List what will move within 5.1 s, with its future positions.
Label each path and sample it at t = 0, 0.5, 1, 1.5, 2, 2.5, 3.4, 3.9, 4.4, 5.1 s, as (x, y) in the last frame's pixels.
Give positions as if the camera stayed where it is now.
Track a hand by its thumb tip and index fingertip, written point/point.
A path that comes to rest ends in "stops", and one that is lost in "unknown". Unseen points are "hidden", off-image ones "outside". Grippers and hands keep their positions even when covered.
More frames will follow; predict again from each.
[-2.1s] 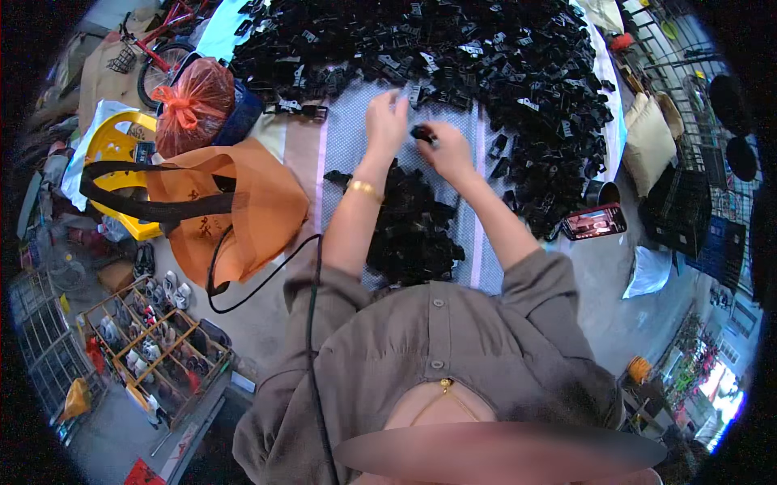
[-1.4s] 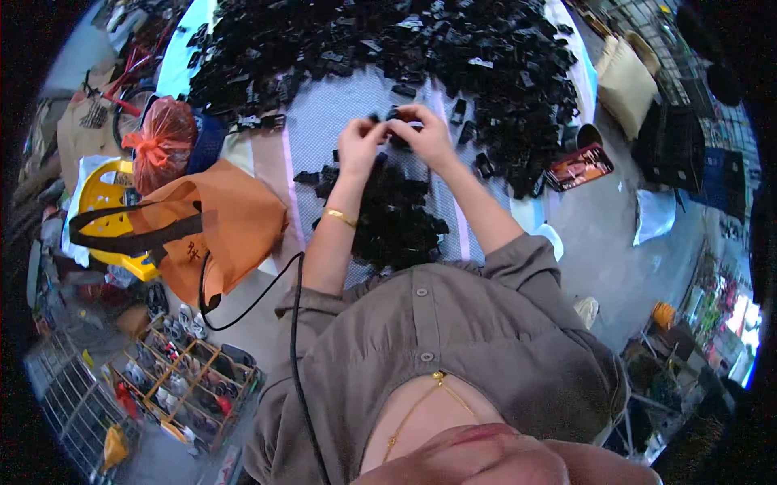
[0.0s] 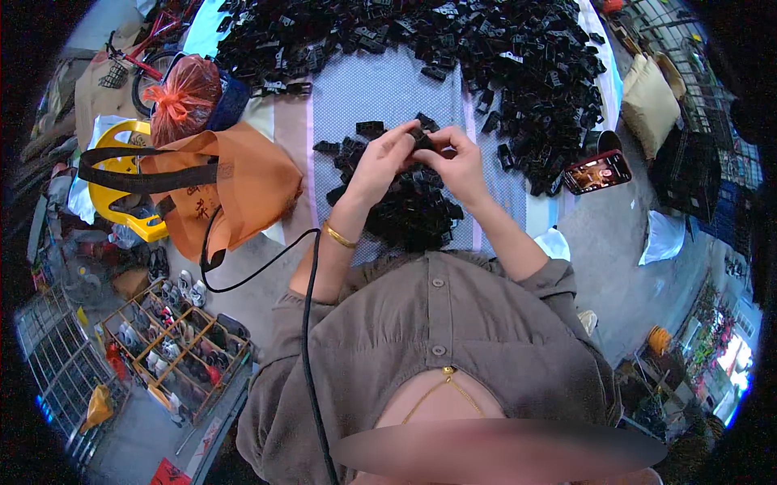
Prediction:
black plastic clip piece: (422, 141) (405, 136) hidden hidden hidden hidden hidden hidden hidden hidden
black plastic clip piece: hidden hidden (415, 91) (395, 109) (411, 119) (395, 131) hidden hidden hidden hidden
black plastic clip piece: (433, 73) (433, 73) (433, 73) (428, 68) (424, 125) (400, 133) hidden hidden hidden hidden
black plastic clip piece: hidden hidden hidden (436, 101) (436, 101) (436, 101) (442, 103) (440, 107) (431, 149) (420, 152)
black plastic clip piece: hidden hidden hidden hidden hidden hidden (476, 60) (459, 114) (436, 148) (424, 155)
left hand: (413, 147)/(416, 129) (412, 144)/(407, 127) (413, 93)/(418, 83) (403, 117)/(403, 102) (413, 132)/(415, 112) (408, 136)/(411, 123) (446, 92)/(440, 78) (435, 106)/(438, 103) (426, 131)/(437, 144) (428, 157)/(431, 152)
right hand: (417, 155)/(426, 140) (467, 85)/(479, 73) (422, 96)/(426, 83) (430, 75)/(431, 64) (431, 120)/(426, 115) (419, 146)/(413, 126) (472, 64)/(481, 56) (460, 113)/(459, 96) (449, 155)/(433, 121) (435, 170)/(423, 135)

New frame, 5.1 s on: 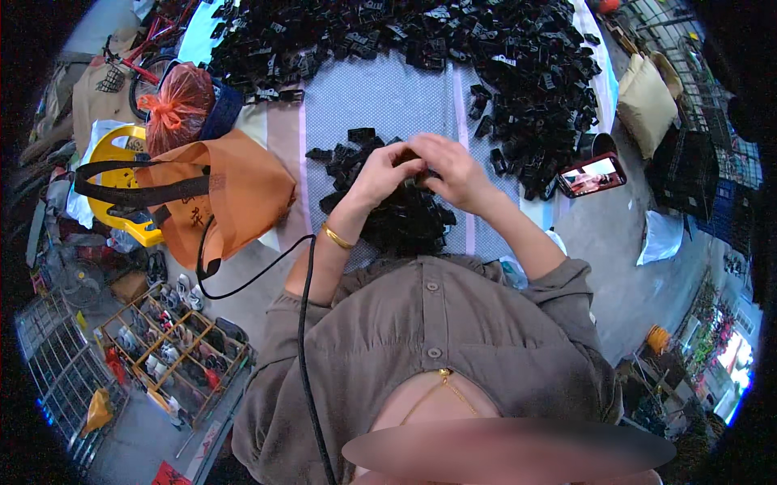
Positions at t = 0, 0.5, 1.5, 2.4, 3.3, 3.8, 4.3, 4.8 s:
black plastic clip piece: (410, 159) (429, 144) hidden hidden hidden hidden hidden hidden
black plastic clip piece: (415, 161) (431, 147) hidden hidden hidden hidden hidden hidden
black plastic clip piece: hidden (454, 57) (422, 130) hidden hidden hidden hidden hidden
black plastic clip piece: hidden hidden (431, 63) (431, 63) (436, 61) (401, 91) (404, 109) (409, 127)
black plastic clip piece: hidden hidden hidden hidden hidden (439, 51) (415, 113) (418, 130)
left hand: (420, 163)/(424, 158) (427, 150)/(419, 146) (418, 145)/(412, 135) (418, 168)/(428, 170) (433, 74)/(431, 60) (407, 101)/(400, 94) (401, 120)/(406, 111) (405, 140)/(404, 124)
right hand: (427, 176)/(414, 142) (458, 65)/(458, 55) (430, 139)/(427, 123) (429, 176)/(415, 145) (453, 83)/(461, 72) (438, 60)/(442, 45) (415, 125)/(420, 108) (415, 144)/(424, 134)

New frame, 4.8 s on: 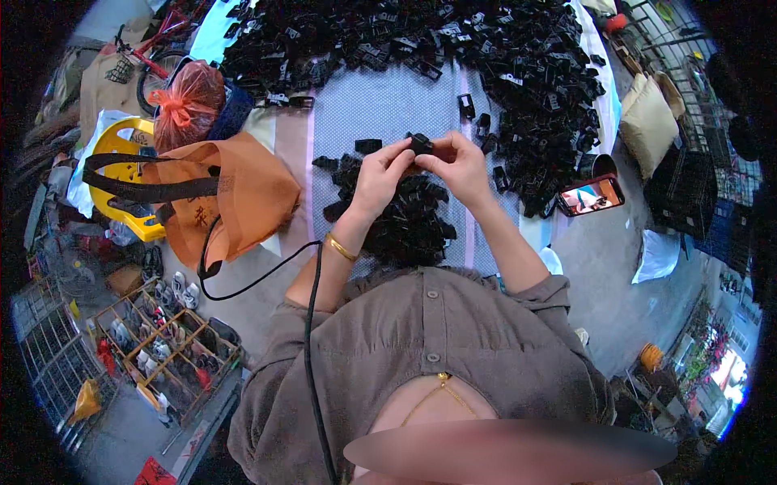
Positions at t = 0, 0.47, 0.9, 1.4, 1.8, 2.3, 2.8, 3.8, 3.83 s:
black plastic clip piece: (418, 143) (409, 162) hidden hidden hidden hidden hidden hidden hidden
black plastic clip piece: (424, 144) (417, 161) hidden hidden hidden hidden hidden hidden hidden
black plastic clip piece: hidden hidden hidden hidden (395, 105) (415, 161) (409, 165) hidden hidden
black plastic clip piece: hidden hidden hidden hidden (433, 127) (424, 161) (419, 162) hidden hidden
left hand: (411, 154)/(411, 138) (419, 174)/(414, 152) (406, 186)/(410, 162) (389, 62)/(371, 53) (389, 107)/(390, 96) (410, 154)/(421, 146) (420, 177)/(417, 154) (412, 85)/(401, 79) (413, 89)/(402, 82)
right hand: (421, 158)/(430, 149) (418, 167)/(416, 148) (435, 71)/(437, 62) (439, 66)/(433, 60) (445, 124)/(440, 115) (435, 163)/(428, 155) (427, 171)/(427, 161) (446, 85)/(456, 79) (446, 89)/(454, 83)

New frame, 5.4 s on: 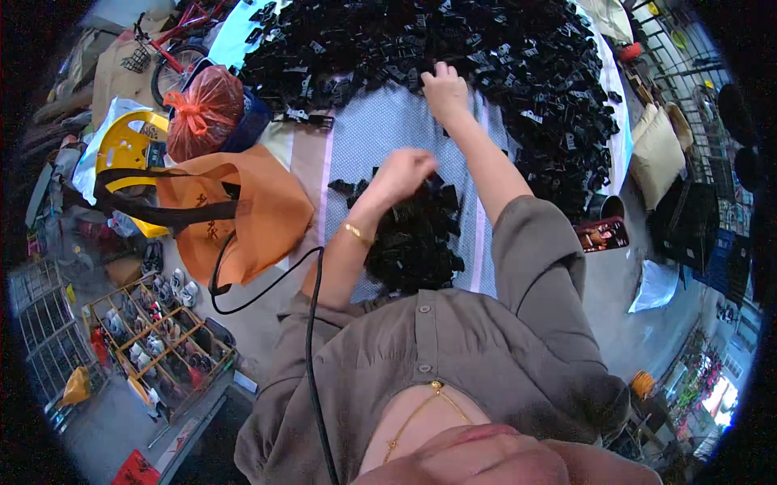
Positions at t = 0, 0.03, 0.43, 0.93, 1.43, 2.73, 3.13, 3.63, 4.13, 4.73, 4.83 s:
black plastic clip piece: hidden hidden (434, 124) (469, 174) (478, 181) (443, 196) (425, 171) hidden hidden hidden hidden
black plastic clip piece: hidden hidden (421, 94) (438, 104) (438, 134) (433, 188) (419, 167) hidden hidden hidden hidden
black plastic clip piece: hidden hidden hidden hidden hidden (435, 137) (435, 137) (436, 130) (422, 155) (441, 182) (441, 185)
black plastic clip piece: hidden hidden hidden hidden hidden hidden hidden hidden (454, 159) (449, 187) (447, 189)
left hand: (433, 168)/(428, 162) (427, 151)/(424, 147) (423, 114)/(424, 110) (444, 109)/(426, 104) (451, 144)/(432, 135) (434, 205)/(431, 179) (423, 177)/(421, 162) (446, 132)/(435, 122) (444, 156)/(437, 151) (438, 187)/(442, 170) (436, 188)/(440, 169)
right hand: (425, 91)/(426, 75) (426, 94)/(426, 79) (441, 130)/(442, 124) (464, 190)/(466, 176) (479, 185)/(481, 177) (447, 208)/(459, 183) (433, 187)/(438, 168) (484, 79)/(486, 69) (460, 172)/(464, 157) (459, 196)/(463, 182) (456, 199)/(462, 182)

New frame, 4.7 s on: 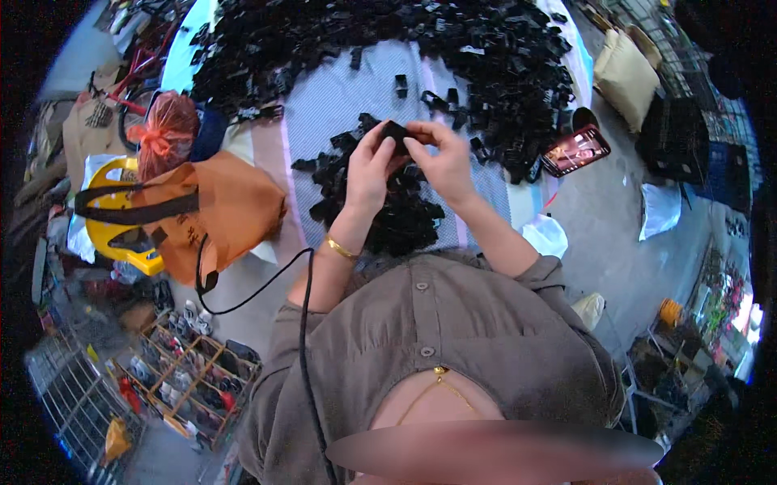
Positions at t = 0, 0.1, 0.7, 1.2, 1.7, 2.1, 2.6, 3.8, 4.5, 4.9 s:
black plastic clip piece: (391, 133) (391, 135) (371, 142) hidden hidden hidden hidden hidden hidden hidden
black plastic clip piece: (399, 136) (398, 137) (376, 142) hidden hidden hidden hidden hidden hidden hidden
black plastic clip piece: (401, 86) (401, 86) (401, 86) (385, 86) (370, 86) (372, 121) (388, 137) (364, 136) hidden hidden
black plastic clip piece: hidden hidden hidden hidden (421, 23) (398, 108) (399, 139) (376, 138) hidden hidden
black plastic clip piece: (433, 101) (433, 101) (428, 100) (391, 79) (391, 79) (391, 79) (391, 79) (391, 79) (404, 82) (400, 91)
black plastic clip piece: hidden hidden hidden hidden hidden hidden hidden hidden (410, 58) (415, 97)
left hand: (389, 139)/(391, 123) (388, 140)/(388, 123) (374, 144)/(368, 131) (404, 86)/(386, 80) (378, 90)/(374, 79) (373, 123)/(383, 117) (389, 148)/(390, 124) (371, 133)/(368, 124) (408, 91)/(400, 76) (403, 102)/(406, 93)
right hand: (410, 140)/(411, 127) (408, 144)/(410, 126) (433, 111)/(442, 92) (427, 29)/(431, 24) (416, 28)/(418, 20) (410, 119)/(406, 105) (405, 152)/(405, 135) (386, 148)/(387, 129) (412, 56)/(414, 50) (420, 102)/(423, 94)

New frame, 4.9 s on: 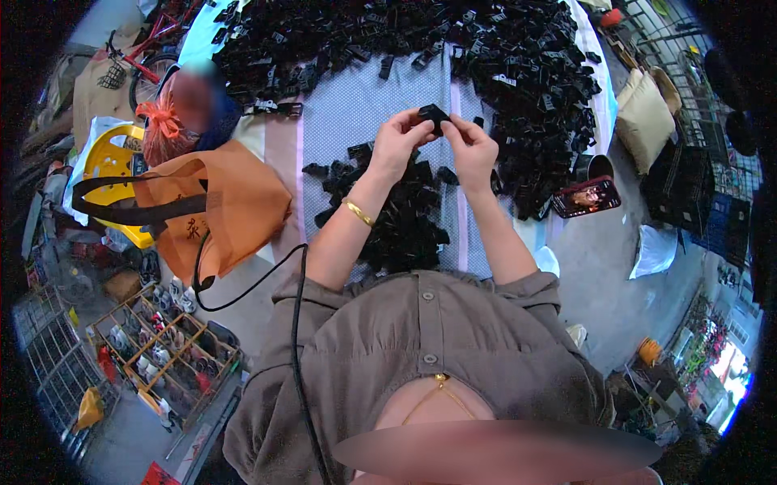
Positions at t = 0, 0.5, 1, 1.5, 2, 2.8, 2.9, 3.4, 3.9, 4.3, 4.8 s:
black plastic clip piece: (429, 114) (402, 134) hidden hidden hidden hidden hidden hidden hidden hidden hidden
black plastic clip piece: (441, 120) (411, 140) hidden hidden hidden hidden hidden hidden hidden hidden hidden
black plastic clip piece: (386, 67) (386, 67) (386, 67) (412, 96) hidden hidden hidden hidden hidden hidden hidden
black plastic clip piece: hidden hidden hidden (421, 61) (421, 61) (421, 61) (416, 62) (440, 109) (466, 156) (478, 110) (436, 146)
black plastic clip piece: hidden hidden hidden hidden hidden hidden hidden hidden hidden (443, 107) (426, 138)
left hand: (428, 123)/(432, 113) (413, 127)/(410, 117) (397, 93)/(379, 86) (400, 87)/(404, 90) (422, 158)/(426, 147) (409, 99)/(402, 90) (400, 65)/(387, 56) (399, 65)/(399, 53) (429, 45)/(421, 40) (431, 99)/(443, 98) (420, 149)/(419, 132)
right hand: (445, 126)/(449, 118) (425, 150)/(427, 138) (429, 45)/(443, 47) (437, 104)/(430, 91) (430, 162)/(432, 148) (432, 61)/(423, 46) (427, 65)/(418, 52) (443, 117)/(446, 106) (473, 154)/(460, 140) (479, 126)/(479, 110) (435, 161)/(442, 138)

